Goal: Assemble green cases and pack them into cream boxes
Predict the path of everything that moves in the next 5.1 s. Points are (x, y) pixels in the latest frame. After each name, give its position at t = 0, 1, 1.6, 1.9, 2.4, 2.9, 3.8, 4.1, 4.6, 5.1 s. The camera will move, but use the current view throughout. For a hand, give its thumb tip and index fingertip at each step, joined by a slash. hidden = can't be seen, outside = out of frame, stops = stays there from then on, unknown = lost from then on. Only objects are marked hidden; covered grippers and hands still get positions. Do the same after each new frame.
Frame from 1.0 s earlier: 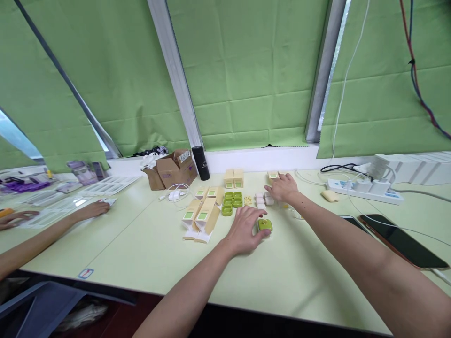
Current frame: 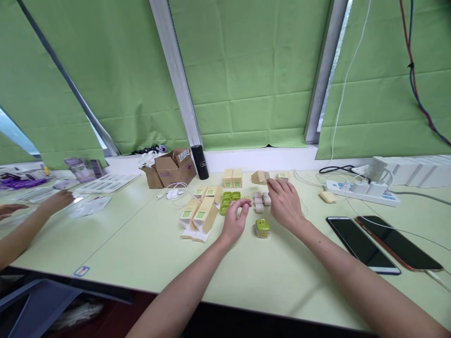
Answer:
cream box with green label: (260, 177) (241, 192) (257, 206) (259, 209) (259, 207) (257, 211) (252, 193) (256, 197) (260, 197) (256, 202)
left hand: (248, 203)/(251, 204) (238, 197)/(240, 200) (252, 213)/(251, 200) (249, 213)/(254, 207) (248, 215)/(251, 211) (257, 218)/(248, 202) (246, 202)/(238, 196) (249, 205)/(242, 199) (254, 212)/(246, 197) (257, 212)/(252, 200)
right hand: (274, 196)/(263, 184) (269, 227)/(255, 224) (273, 215)/(270, 199) (272, 215)/(268, 199) (275, 214)/(267, 205) (274, 212)/(272, 197) (271, 216)/(262, 201) (269, 217)/(260, 202) (269, 210)/(264, 198) (266, 213)/(262, 200)

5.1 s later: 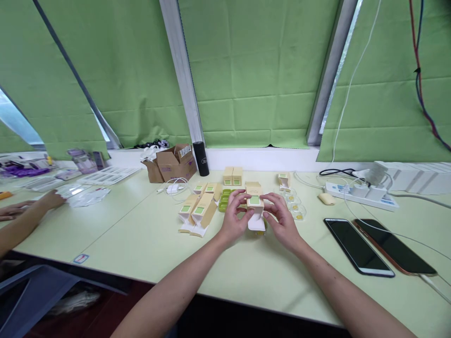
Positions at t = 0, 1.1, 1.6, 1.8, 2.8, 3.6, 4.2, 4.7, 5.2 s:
left hand: (254, 210)/(251, 198) (253, 213)/(252, 196) (263, 225)/(255, 194) (261, 222)/(254, 194) (250, 209)/(249, 196) (251, 209)/(250, 197) (253, 207)/(251, 198) (251, 208)/(249, 194) (251, 206)/(244, 190)

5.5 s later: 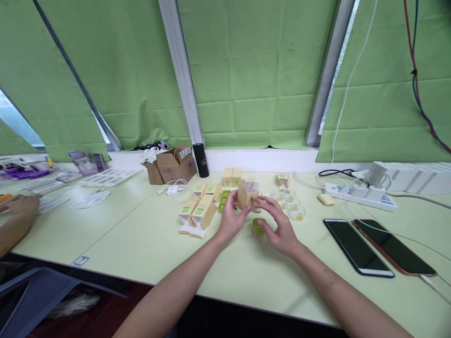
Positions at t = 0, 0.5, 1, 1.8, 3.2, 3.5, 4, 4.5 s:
green case with clear base: (259, 227) (261, 225) (269, 220) (267, 219) (268, 217) (269, 198) (264, 203) (258, 215)
cream box with green label: (247, 195) (249, 202) (257, 216) (253, 217) (253, 219) (254, 222) (256, 224) (256, 226)
left hand: (250, 204)/(241, 192) (247, 210)/(240, 195) (252, 224)/(250, 208) (251, 212)/(253, 216) (242, 217)/(246, 198) (243, 218)/(249, 199) stops
right hand: (260, 219)/(254, 207) (261, 231)/(260, 221) (268, 224)/(270, 219) (268, 223)/(269, 218) (270, 220)/(268, 214) (271, 204)/(271, 192) (266, 207)/(264, 197) (259, 219)/(259, 209)

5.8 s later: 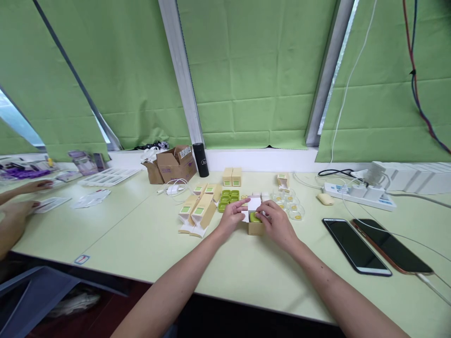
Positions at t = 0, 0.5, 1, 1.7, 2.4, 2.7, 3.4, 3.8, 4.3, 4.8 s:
left hand: (246, 219)/(251, 200) (245, 218)/(251, 200) (243, 213)/(251, 200) (250, 211)/(252, 200) (256, 213)/(251, 201) (256, 214)/(251, 201) (256, 214)/(251, 201) (256, 214)/(250, 200) (256, 214)/(249, 203) (256, 213)/(250, 210)
right hand: (259, 213)/(255, 216) (266, 211)/(259, 210) (272, 213)/(266, 204) (272, 216)/(267, 203) (269, 215)/(267, 202) (268, 216)/(267, 201) (259, 213)/(263, 203) stops

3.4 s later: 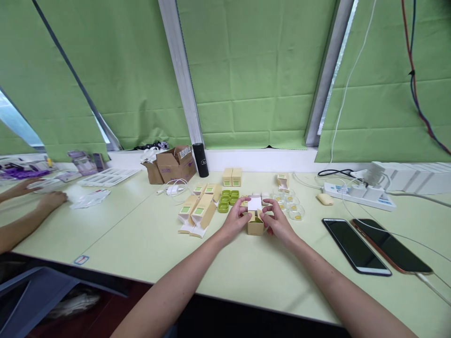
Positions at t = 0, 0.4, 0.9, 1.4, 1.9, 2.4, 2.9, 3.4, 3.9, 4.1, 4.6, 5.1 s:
left hand: (256, 214)/(251, 201) (256, 214)/(250, 200) (256, 214)/(249, 203) (256, 213)/(250, 210) (254, 213)/(250, 211) (254, 211)/(252, 207) (254, 215)/(253, 207) (255, 219)/(254, 208) (253, 216)/(253, 206) (249, 211)/(248, 203) (247, 211)/(248, 203) (242, 209)/(243, 204)
right hand: (259, 213)/(263, 203) (258, 214)/(262, 203) (258, 215)/(261, 203) (260, 213)/(261, 203) (260, 218)/(260, 216) (264, 220)/(262, 221) (264, 223)/(262, 225) (264, 224)/(264, 228) (267, 226)/(263, 219) (272, 219)/(267, 210) (266, 227)/(258, 211) (268, 215)/(262, 207)

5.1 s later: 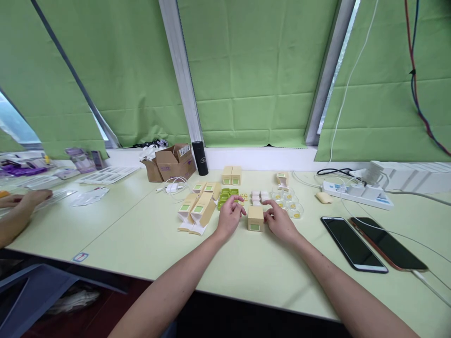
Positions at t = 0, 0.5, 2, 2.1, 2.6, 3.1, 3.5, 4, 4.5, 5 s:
cream box with green label: (255, 219) (255, 218) (249, 185) (249, 185) (248, 179) (248, 174) stops
left hand: (242, 207)/(243, 202) (241, 204)/(242, 200) (248, 186)/(250, 179) (248, 186)/(250, 177) (255, 190)/(254, 185) (256, 182)/(252, 177) (258, 181)/(252, 173) (258, 180)/(252, 170) (246, 189)/(252, 186) (222, 201)/(226, 199)
right hand: (267, 213)/(262, 206) (267, 222)/(264, 221) stops

